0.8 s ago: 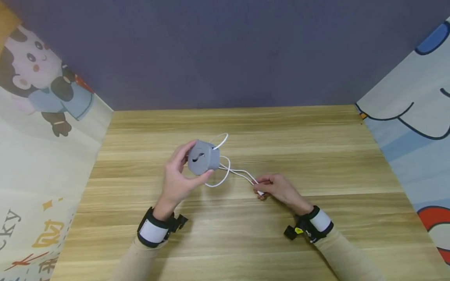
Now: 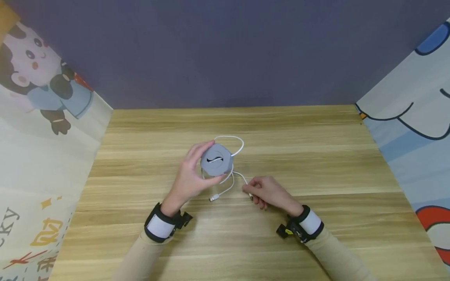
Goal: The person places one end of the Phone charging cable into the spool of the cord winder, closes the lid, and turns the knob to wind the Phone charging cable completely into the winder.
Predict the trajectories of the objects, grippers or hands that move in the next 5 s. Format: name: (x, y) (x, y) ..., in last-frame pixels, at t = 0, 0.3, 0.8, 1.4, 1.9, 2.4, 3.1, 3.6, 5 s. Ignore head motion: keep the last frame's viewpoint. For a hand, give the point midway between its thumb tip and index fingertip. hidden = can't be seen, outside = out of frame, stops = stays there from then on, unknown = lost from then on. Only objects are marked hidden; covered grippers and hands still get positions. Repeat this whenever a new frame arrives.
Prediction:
gray hexagonal cord winder: (217, 160) (218, 163) (223, 170) (225, 171) (225, 172) (225, 172) (225, 173) (231, 174) (239, 183)
white phone charging cable: (232, 173) (232, 173) (237, 144) (237, 144) (237, 144) (236, 143) (237, 143) (237, 144) (233, 150)
left hand: (221, 160) (222, 163) (229, 170) (231, 172) (231, 173) (230, 173) (230, 174) (235, 175) (240, 184)
right hand: (247, 192) (254, 168) (243, 168) (244, 171) (246, 172) (245, 172) (246, 173) (241, 177) (244, 184)

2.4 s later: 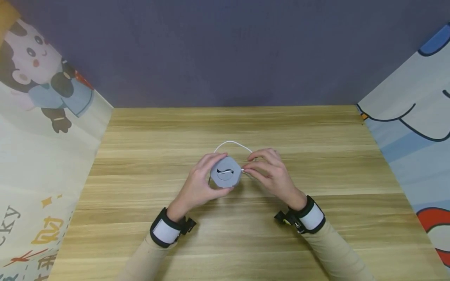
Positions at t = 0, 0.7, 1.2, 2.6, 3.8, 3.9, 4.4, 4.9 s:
gray hexagonal cord winder: (226, 172) (226, 172) (232, 174) (240, 183) (241, 182) (241, 182) (247, 185) (248, 178)
white phone charging cable: (238, 143) (238, 143) (238, 144) (234, 150) (233, 148) (233, 149) (232, 155) (232, 157)
left hand: (232, 173) (232, 174) (236, 175) (241, 184) (242, 184) (243, 183) (251, 185) (249, 186)
right hand: (246, 172) (248, 173) (242, 177) (245, 184) (245, 182) (245, 182) (257, 177) (261, 174)

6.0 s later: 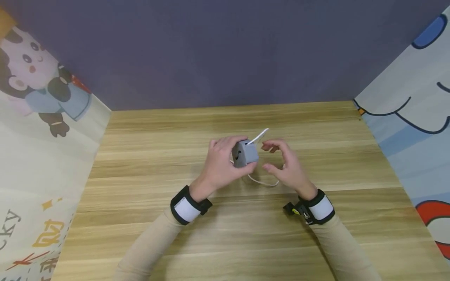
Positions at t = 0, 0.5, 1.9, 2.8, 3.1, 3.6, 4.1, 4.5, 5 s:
gray hexagonal cord winder: (245, 154) (242, 146) (237, 164) (235, 174) (234, 175) (234, 176) (234, 176) (235, 172) (238, 166)
white phone charging cable: (258, 136) (233, 117) (242, 143) (245, 145) (245, 145) (245, 145) (245, 145) (244, 145) (232, 145)
left hand: (254, 152) (251, 145) (236, 164) (233, 175) (233, 177) (233, 178) (233, 178) (234, 174) (238, 168)
right hand: (266, 153) (249, 150) (242, 167) (237, 176) (237, 177) (237, 177) (237, 177) (237, 174) (243, 169)

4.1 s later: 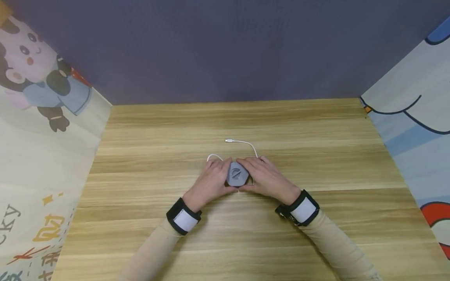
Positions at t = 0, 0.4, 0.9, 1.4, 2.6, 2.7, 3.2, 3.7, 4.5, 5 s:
gray hexagonal cord winder: (237, 174) (238, 171) (241, 165) (241, 164) stops
white phone charging cable: (248, 143) (248, 143) (236, 143) (242, 192) (243, 193) (243, 193) (246, 191) (246, 190) (238, 183) (237, 182)
left hand: (236, 176) (237, 173) (241, 167) (242, 166) (244, 166) (244, 166) (244, 166) (244, 164) (240, 157) (239, 156)
right hand: (240, 175) (241, 173) (247, 167) (247, 166) (246, 165) (247, 165) (249, 165) (248, 162) (248, 161) (245, 159)

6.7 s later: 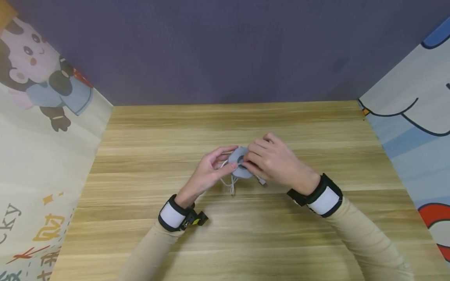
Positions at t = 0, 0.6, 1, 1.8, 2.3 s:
white phone charging cable: (231, 183) (231, 184) (232, 184) (227, 177) (225, 177)

